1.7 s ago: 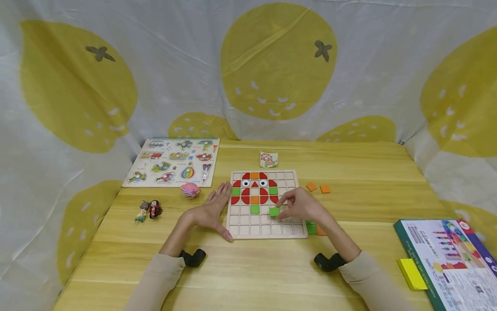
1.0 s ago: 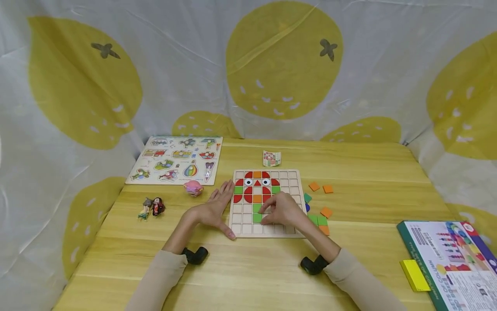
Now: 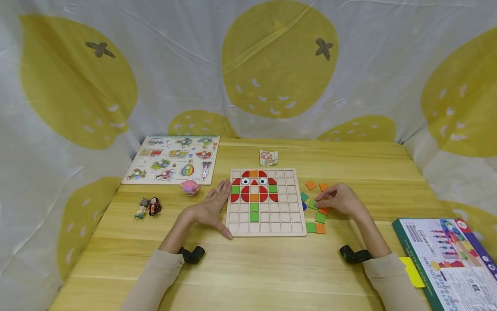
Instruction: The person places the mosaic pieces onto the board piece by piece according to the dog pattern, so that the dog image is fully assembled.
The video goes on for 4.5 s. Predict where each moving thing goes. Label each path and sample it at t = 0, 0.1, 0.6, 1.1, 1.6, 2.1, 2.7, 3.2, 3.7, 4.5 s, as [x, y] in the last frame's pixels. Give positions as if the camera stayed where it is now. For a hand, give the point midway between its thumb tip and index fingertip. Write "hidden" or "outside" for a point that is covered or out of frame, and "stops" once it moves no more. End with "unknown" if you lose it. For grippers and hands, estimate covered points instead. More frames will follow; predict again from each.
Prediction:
green square tile: [313, 205] [313, 205] [313, 205] [265, 222] [253, 228] stops
right hand: [311, 206] [310, 206] [308, 208] [261, 225] [248, 230] [247, 229] [247, 230] [246, 229] [257, 212] [307, 186]

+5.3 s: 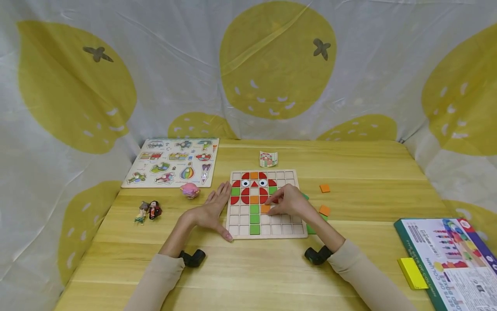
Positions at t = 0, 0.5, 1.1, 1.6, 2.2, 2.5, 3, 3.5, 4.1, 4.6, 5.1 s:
orange square tile: [325, 188] [325, 188] [324, 187] [304, 192] [277, 208] stops
orange square tile: [325, 211] [325, 211] [325, 211] [325, 211] [325, 211] [325, 211] [325, 211] [318, 210] [278, 219] [267, 221] [265, 219]
right hand: [261, 210] [279, 195] [321, 189] [301, 194] [273, 210] [268, 210] [309, 205] [317, 211] [276, 220] [263, 223] [260, 221]

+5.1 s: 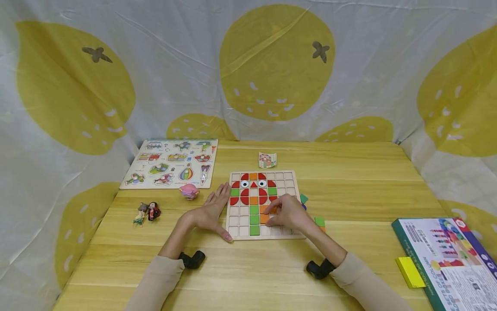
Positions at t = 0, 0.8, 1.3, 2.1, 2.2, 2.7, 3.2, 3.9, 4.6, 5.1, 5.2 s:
orange square tile: [321, 231] [321, 231] [321, 230] [277, 219] stops
teal quarter-circle tile: [304, 199] [304, 199] [304, 199] [304, 199] [304, 199] [304, 199] [304, 199] [311, 197] [314, 197] [290, 205] [287, 207]
right hand: [260, 221] [290, 215] [318, 232] [276, 222] [275, 222] [274, 218] [303, 196] [307, 197] [309, 199] [287, 208] [283, 210]

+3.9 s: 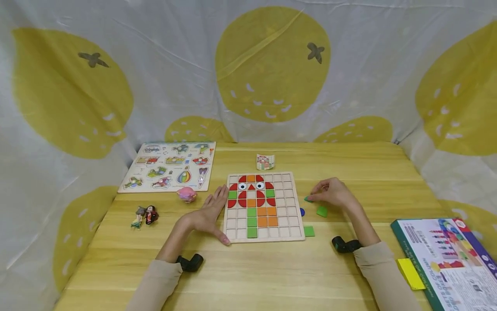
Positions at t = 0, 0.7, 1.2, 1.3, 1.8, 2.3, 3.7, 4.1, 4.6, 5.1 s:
teal quarter-circle tile: [309, 199] [312, 199] [288, 207] [285, 209] [282, 211] stops
blue quarter-circle tile: [302, 212] [302, 212] hidden hidden hidden hidden [303, 207] [309, 204] [302, 206] [291, 212]
right hand: [305, 199] [307, 201] [284, 209] [280, 212] [278, 213] [286, 210] [299, 210] [303, 207] [298, 208] [287, 213]

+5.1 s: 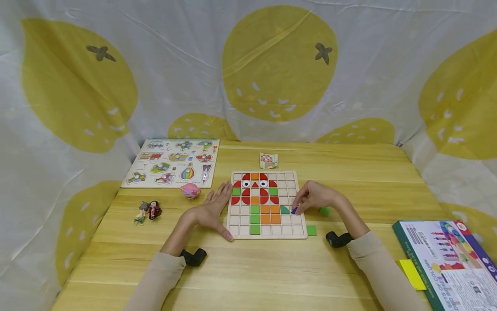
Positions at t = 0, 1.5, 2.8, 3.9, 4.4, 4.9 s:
green square tile: [325, 211] [324, 212] [287, 220] stops
green square tile: [311, 230] [311, 230] [311, 230] [312, 230] [308, 223] [289, 229]
right hand: [290, 211] [320, 214] [286, 223] [309, 231] [307, 227] [289, 232]

